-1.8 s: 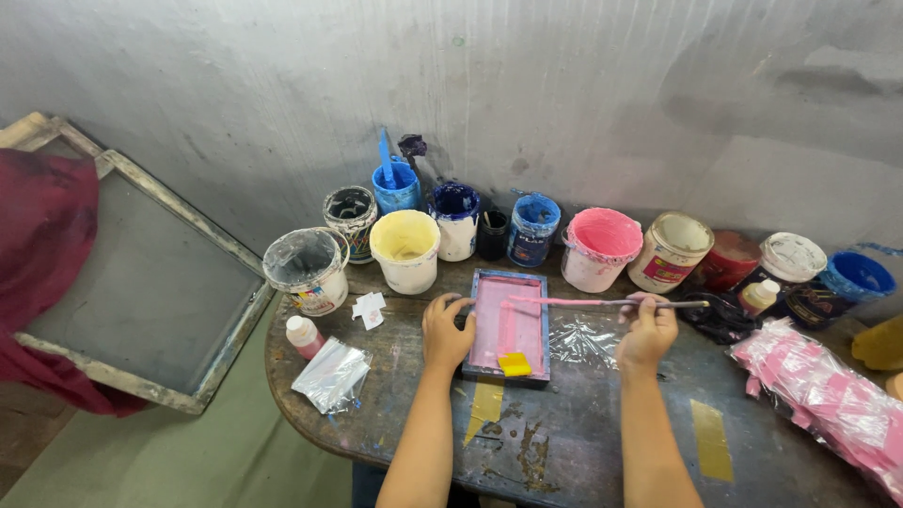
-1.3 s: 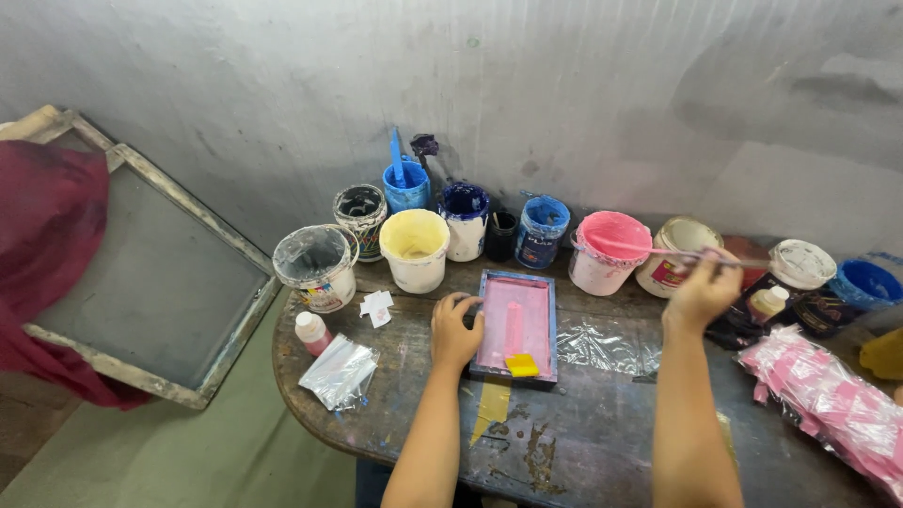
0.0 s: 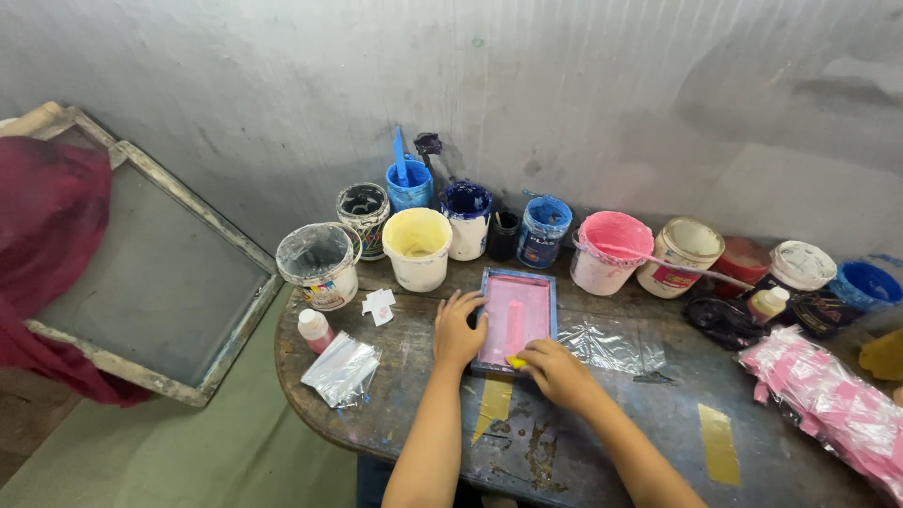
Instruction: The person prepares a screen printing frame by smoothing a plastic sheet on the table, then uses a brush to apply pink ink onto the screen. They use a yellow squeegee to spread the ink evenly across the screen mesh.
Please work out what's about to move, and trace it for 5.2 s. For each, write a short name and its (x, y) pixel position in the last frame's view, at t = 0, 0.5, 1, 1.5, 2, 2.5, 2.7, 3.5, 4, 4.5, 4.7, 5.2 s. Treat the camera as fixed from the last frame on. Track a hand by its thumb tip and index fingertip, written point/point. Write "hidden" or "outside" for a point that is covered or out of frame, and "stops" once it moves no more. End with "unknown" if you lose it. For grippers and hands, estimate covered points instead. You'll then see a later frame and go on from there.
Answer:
yellow squeegee: (518, 363) (522, 288) (512, 310) (514, 360) (530, 291) (526, 348) (518, 349) (509, 308) (515, 353) (512, 284) (507, 287) (498, 340)
left hand: (486, 316)/(488, 302) (485, 317)/(488, 302) (484, 317)/(488, 300) (481, 316)/(488, 301) (483, 317)/(488, 299) (482, 318)/(489, 300) (482, 317)/(488, 301) (478, 315)/(486, 298) (480, 314)/(487, 299) (498, 374)/(484, 336) stops
right hand: (523, 366)/(518, 358) (525, 289)/(519, 287) (526, 316)/(512, 310) (537, 365)/(514, 358) (538, 294)/(527, 289) (535, 359)/(530, 356) (524, 361)/(522, 359) (512, 314)/(506, 307) (524, 356)/(515, 353) (519, 287)/(511, 282) (516, 290)/(506, 285) (505, 349)/(496, 340)

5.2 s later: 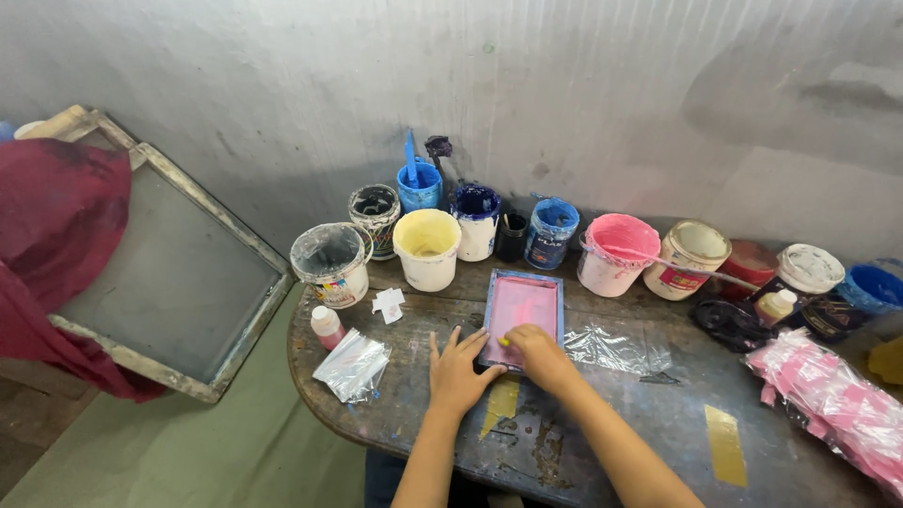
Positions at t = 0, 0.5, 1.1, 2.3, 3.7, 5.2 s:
yellow squeegee: (505, 341) (531, 300) (522, 333) (538, 287) (517, 314) (533, 350)
left hand: (504, 369)/(489, 336) (505, 371)/(490, 338) (507, 369)/(490, 337) (491, 306)/(499, 288) stops
right hand: (512, 350)/(504, 341) (546, 306)/(530, 301) (526, 340)/(521, 333) (546, 289)/(537, 289) (517, 318)/(511, 310) (548, 355)/(532, 353)

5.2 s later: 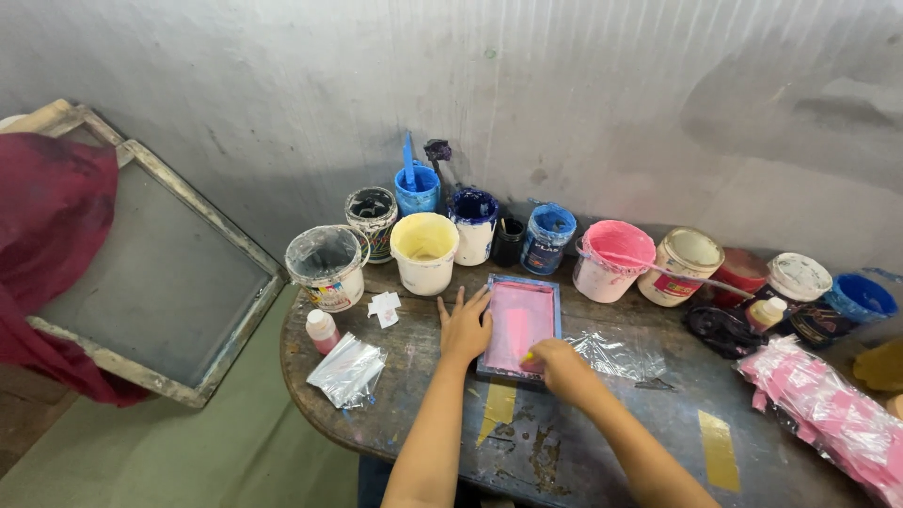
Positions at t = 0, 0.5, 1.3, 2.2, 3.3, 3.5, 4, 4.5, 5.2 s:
yellow squeegee: (529, 357) (512, 304) (526, 333) (501, 346) (500, 314) (501, 337) (510, 350) (515, 304) (538, 303)
left hand: (488, 313)/(492, 293) (485, 312)/(492, 293) (481, 307)/(489, 295) (503, 374)/(488, 337) (503, 374)/(487, 337) (505, 372)/(489, 337) stops
right hand: (545, 362)/(529, 360) (521, 310)/(509, 303) (538, 338)/(524, 338) (515, 355)/(499, 344) (508, 323)/(496, 312) (512, 345)/(495, 333) (521, 352)/(509, 356) (523, 311)/(511, 306) (544, 306)/(535, 307)

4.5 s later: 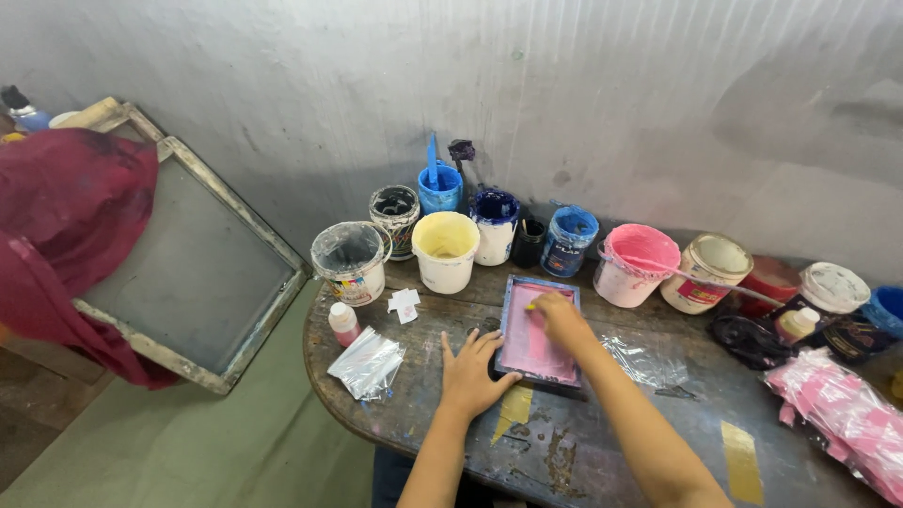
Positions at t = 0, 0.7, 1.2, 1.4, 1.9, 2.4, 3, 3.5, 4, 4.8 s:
yellow squeegee: (532, 306) (555, 306) (548, 332) (548, 357) (559, 311) (554, 330) (545, 358) (524, 343) (526, 367) (524, 367)
left hand: (519, 376)/(503, 342) (523, 378)/(505, 341) (525, 375)/(504, 342) (526, 375)/(505, 341) (525, 376)/(506, 341) (526, 375)/(505, 344) (523, 375)/(504, 344) (521, 375)/(503, 342) (502, 374)/(501, 332) (506, 319)/(500, 311)
right hand: (539, 313)/(527, 308) (561, 309)/(552, 310) (562, 338)/(544, 333) (562, 362)/(546, 359) (567, 316)/(557, 313) (567, 334)/(554, 331) (546, 364)/(545, 361) (529, 345)/(527, 344) (533, 372)/(527, 358) (590, 355)/(582, 333)

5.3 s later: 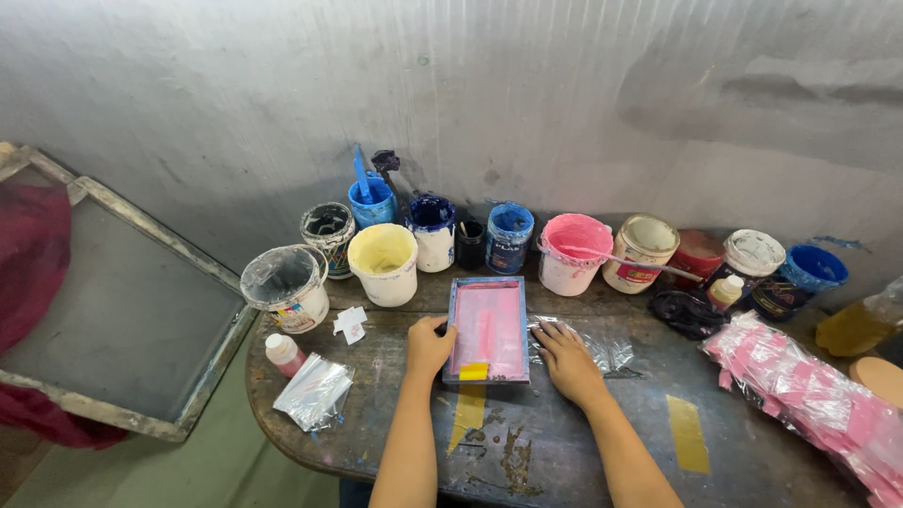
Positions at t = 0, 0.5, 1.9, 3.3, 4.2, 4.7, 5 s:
small blue screen printing frame with pink mesh: (487, 330) (482, 331) (527, 339) (526, 338) (518, 336) stops
left hand: (451, 326)/(447, 318) (447, 327)/(442, 319) (484, 332)/(479, 321) (464, 351)/(467, 331) (454, 349)/(460, 328) stops
right hand: (541, 350)/(532, 330) (542, 351)/(531, 329) (563, 348)/(566, 335) (560, 346)/(564, 335) (551, 345)/(555, 335) stops

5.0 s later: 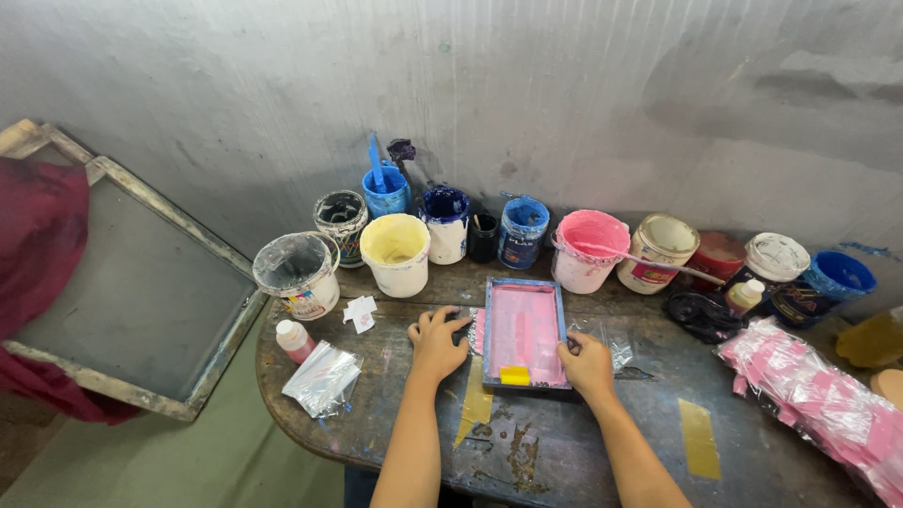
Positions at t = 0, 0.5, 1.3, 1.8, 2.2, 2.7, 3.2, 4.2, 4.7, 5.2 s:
yellow squeegee: (515, 375) (515, 375) (515, 375) (515, 375) (510, 361) (516, 309) (519, 370) (523, 364) (523, 294) (533, 342)
left hand: (463, 342)/(470, 323) (463, 344)/(470, 324) (466, 340)/(471, 323) (488, 336)/(488, 316) stops
right hand: (560, 345)/(565, 335) (560, 345)/(566, 335) (560, 344)/(566, 335) (523, 378)/(521, 351) (523, 362)/(513, 359) (524, 311)/(515, 307) (533, 369)/(522, 367) (536, 367)/(523, 368) (533, 298)/(524, 292) (541, 345)/(538, 344)

